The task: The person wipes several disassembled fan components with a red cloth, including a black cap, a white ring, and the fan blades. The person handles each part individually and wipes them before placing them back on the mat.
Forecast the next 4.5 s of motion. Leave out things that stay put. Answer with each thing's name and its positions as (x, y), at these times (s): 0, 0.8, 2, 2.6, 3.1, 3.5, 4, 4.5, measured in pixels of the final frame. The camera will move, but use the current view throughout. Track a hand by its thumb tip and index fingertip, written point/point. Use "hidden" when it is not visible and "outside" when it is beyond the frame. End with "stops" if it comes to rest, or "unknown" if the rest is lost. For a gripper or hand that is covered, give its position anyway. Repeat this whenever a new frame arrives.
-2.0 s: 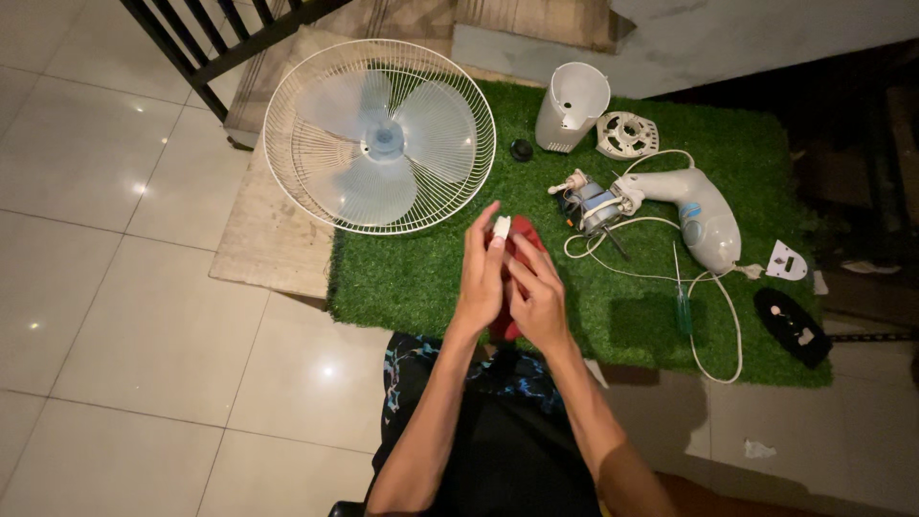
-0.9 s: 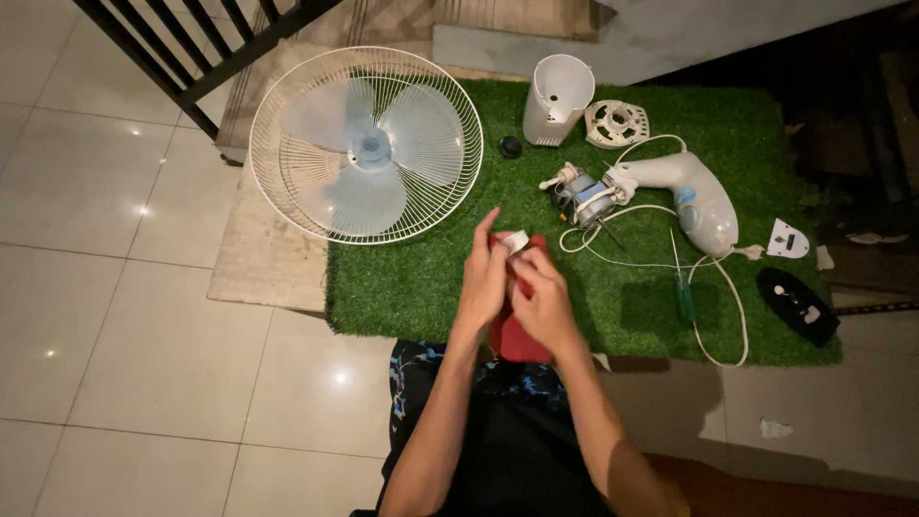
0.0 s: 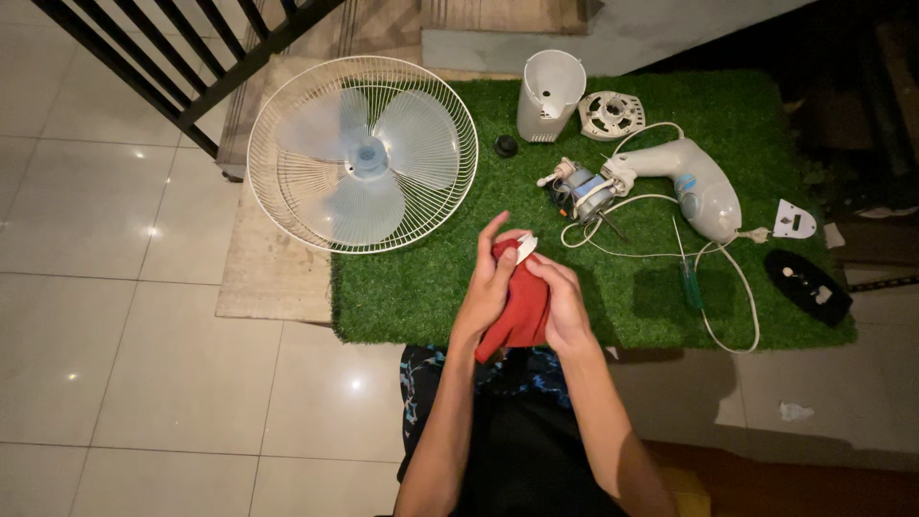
white plastic ring: (524, 248) (516, 244) (511, 251) (482, 255) (480, 260) (494, 252) (482, 257) (493, 255)
red cloth: (517, 302) (511, 309) (510, 315) (502, 334) (494, 326) (489, 337) (488, 325) (489, 339)
left hand: (513, 249)/(506, 215) (510, 246)/(497, 207) (525, 259)/(505, 203) (497, 257)/(467, 208) (493, 261)/(456, 215) (480, 269)/(468, 222) (493, 257)/(450, 211) (507, 261)/(460, 198)
right hand: (534, 265)/(518, 251) (521, 266)/(509, 250) (522, 267)/(508, 255) (489, 285)/(481, 269) (498, 273)/(481, 264) (495, 275)/(484, 255) (484, 289)/(476, 266) (500, 285)/(486, 265)

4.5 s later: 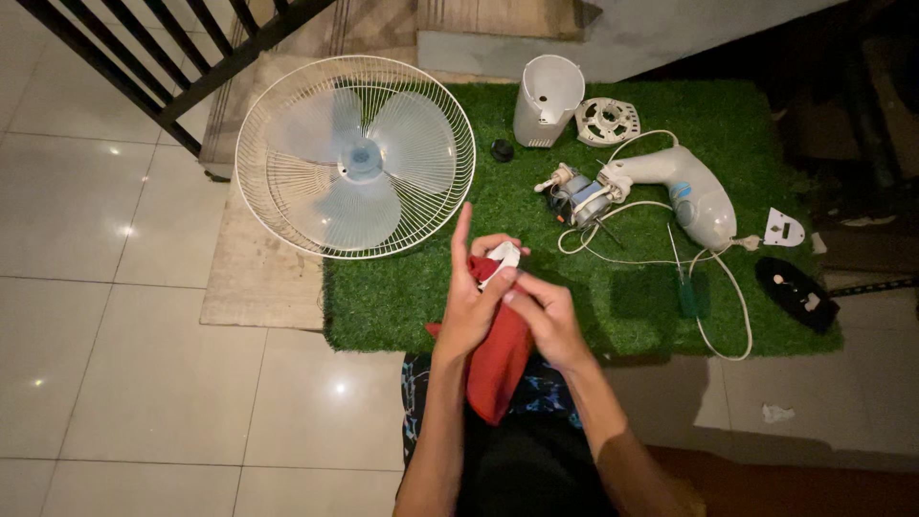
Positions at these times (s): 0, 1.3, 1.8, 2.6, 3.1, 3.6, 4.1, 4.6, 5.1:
white plastic ring: (500, 263) (529, 247) (509, 238) (498, 231) (494, 245) (499, 239) (531, 234) (537, 245) (520, 248)
red cloth: (495, 348) (521, 332) (525, 311) (506, 316) (514, 290) (507, 301) (524, 311) (519, 339) (547, 315)
left hand: (515, 270)/(466, 205) (531, 255)/(503, 196) (490, 228)/(488, 195) (480, 216)/(488, 193) (482, 219)/(502, 198) (483, 215)/(510, 204) (536, 244)/(526, 195) (540, 256)/(533, 198) (502, 234)/(531, 203)
right hand: (506, 293)/(491, 273) (524, 291)/(518, 263) (532, 282)/(513, 248) (515, 279)/(502, 248) (520, 260)/(507, 224) (509, 271)/(502, 245) (546, 267)/(527, 249) (537, 288)/(527, 260) (572, 273)/(556, 243)

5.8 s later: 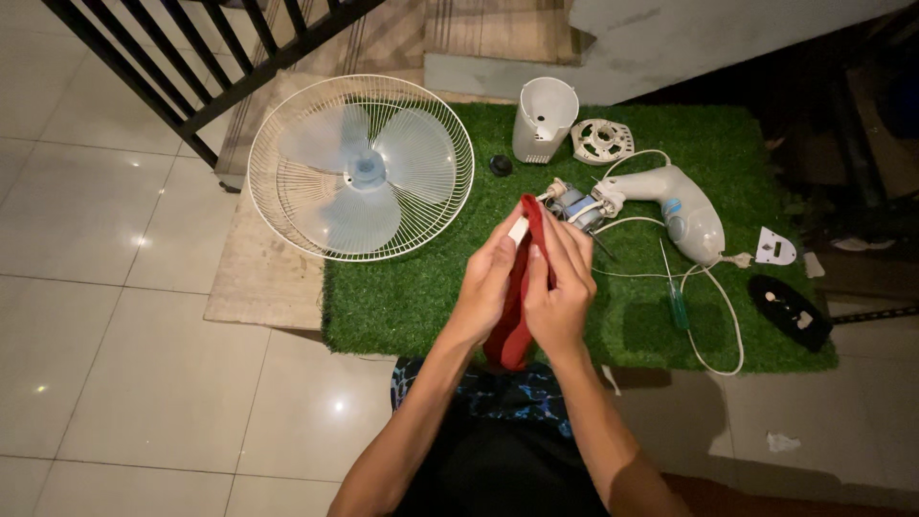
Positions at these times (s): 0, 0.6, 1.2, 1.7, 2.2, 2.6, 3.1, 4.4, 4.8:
white plastic ring: (517, 234) (487, 232) (484, 236) (482, 234) (489, 237) (485, 242) (493, 250) (502, 245) (503, 246)
red cloth: (517, 296) (490, 293) (495, 311) (497, 323) (500, 323) (500, 314) (510, 310) (502, 327) (500, 338)
left hand: (508, 239)/(526, 207) (456, 227)/(489, 192) (449, 220)/(487, 192) (440, 218)/(485, 189) (453, 219)/(493, 191) (453, 225)/(493, 199) (467, 234)/(499, 206) (486, 238)/(500, 205) (487, 237)/(503, 203)
right hand: (538, 247)/(539, 209) (496, 281)/(486, 253) (511, 275)/(503, 243) (514, 287)/(510, 255) (513, 284)/(507, 251) (514, 278)/(508, 245) (529, 264)/(522, 232) (516, 293)/(511, 259) (510, 298)/(508, 262)

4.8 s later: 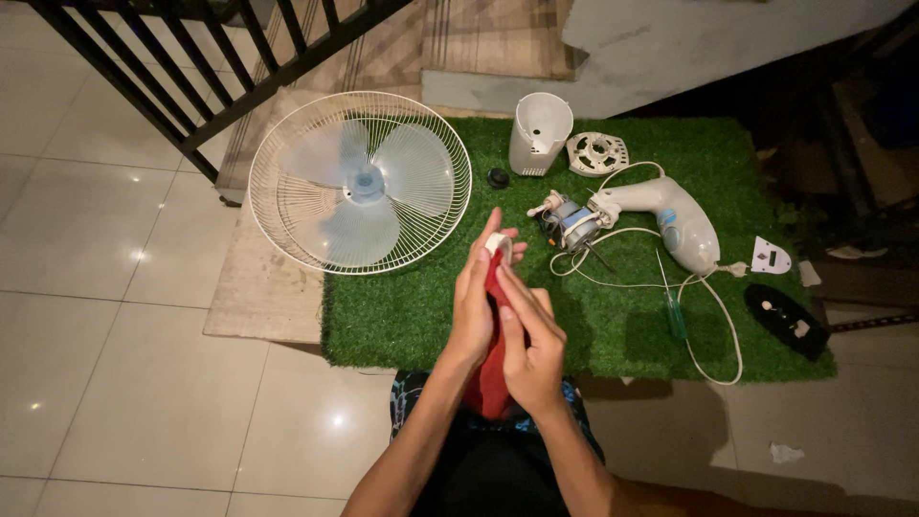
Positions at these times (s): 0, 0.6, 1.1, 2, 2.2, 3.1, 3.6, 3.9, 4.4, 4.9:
white plastic ring: (497, 254) (494, 254) (505, 260) (486, 259) (480, 254) (486, 262) (482, 266) (485, 271) (475, 262) (494, 261)
red cloth: (494, 345) (494, 348) (507, 349) (497, 329) (491, 332) (496, 336) (493, 341) (503, 326) (492, 330) (499, 339)
left hand: (481, 246)/(496, 212) (475, 245)/(491, 211) (480, 244)/(499, 209) (467, 246)/(481, 214) (462, 244)/(476, 212) (465, 252)/(484, 222) (462, 252)/(480, 223) (464, 257)/(483, 227) (457, 251)/(472, 222) (483, 259)/(495, 226)
right hand: (503, 306)/(501, 270) (508, 315)/(497, 286) (519, 299)/(515, 282) (513, 285)/(510, 259) (496, 301)/(497, 270) (504, 291)/(503, 270) (500, 304)/(498, 284) (514, 273)/(513, 253) (499, 282)/(499, 260) (503, 302)/(506, 276)

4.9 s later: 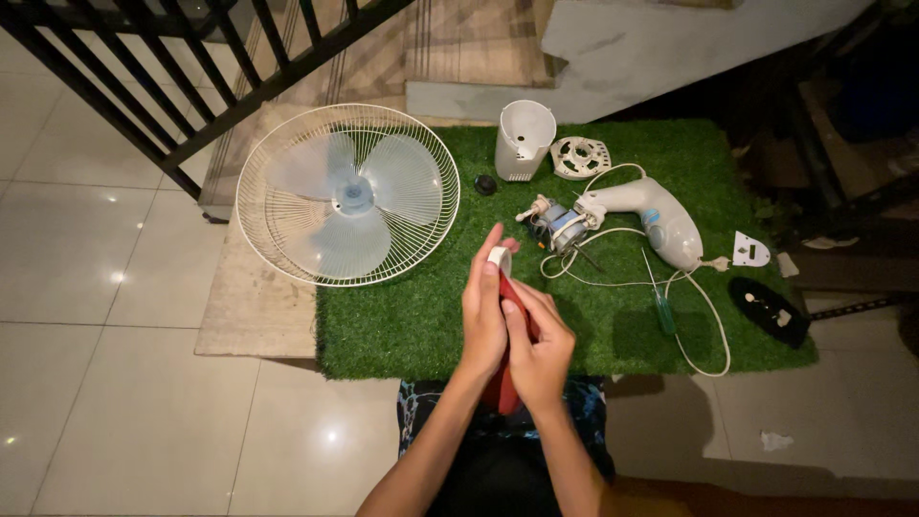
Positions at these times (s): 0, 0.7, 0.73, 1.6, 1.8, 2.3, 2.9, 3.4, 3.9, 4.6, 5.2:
white plastic ring: (498, 266) (509, 268) (508, 268) (510, 268) (514, 280) (485, 268) (484, 263) (485, 264) (491, 269) (484, 281) (492, 273)
red cloth: (507, 342) (516, 347) (515, 346) (518, 348) (525, 344) (503, 337) (498, 313) (495, 332) (518, 325) (504, 321) (505, 324)
left hand: (487, 264)/(497, 231) (496, 264)/(509, 232) (495, 264)/(509, 231) (495, 262)/(511, 232) (500, 269)/(514, 238) (464, 260)/(479, 228) (459, 255)/(472, 221) (458, 250)/(478, 218) (457, 255)/(487, 230) (450, 255)/(468, 223) (487, 260)/(469, 222)
right hand: (509, 305)/(511, 280) (520, 314)/(520, 288) (519, 316)/(520, 289) (529, 305)/(527, 284) (541, 289)/(539, 269) (512, 292)/(508, 271) (494, 306)/(490, 279) (495, 314)/(491, 288) (533, 281)/(529, 258) (510, 281)/(506, 256) (507, 273)/(507, 251)

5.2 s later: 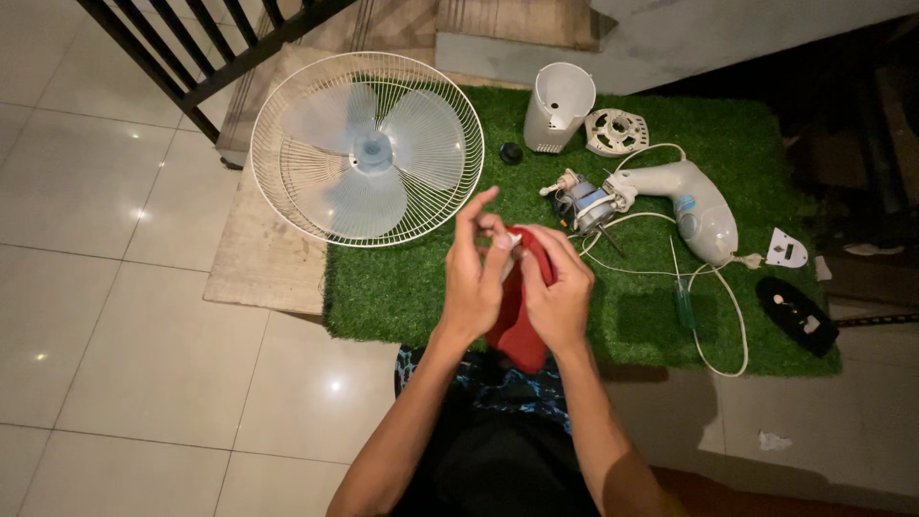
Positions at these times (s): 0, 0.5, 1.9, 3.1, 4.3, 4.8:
white plastic ring: (510, 250) (527, 245) (518, 254) (532, 252) (505, 236) (505, 238)
red cloth: (518, 304) (533, 296) (534, 303) (541, 297) (521, 300) (520, 303)
left hand: (506, 235)/(490, 192) (526, 277)/(529, 257) (518, 283)/(524, 265) (531, 283)/(537, 266) (514, 264)/(519, 237) (515, 269)/(518, 241)
right hand: (526, 251)/(528, 227) (556, 236)/(554, 210) (551, 257)/(537, 227) (564, 255)/(557, 223) (536, 271)/(525, 232) (537, 275)/(524, 229)

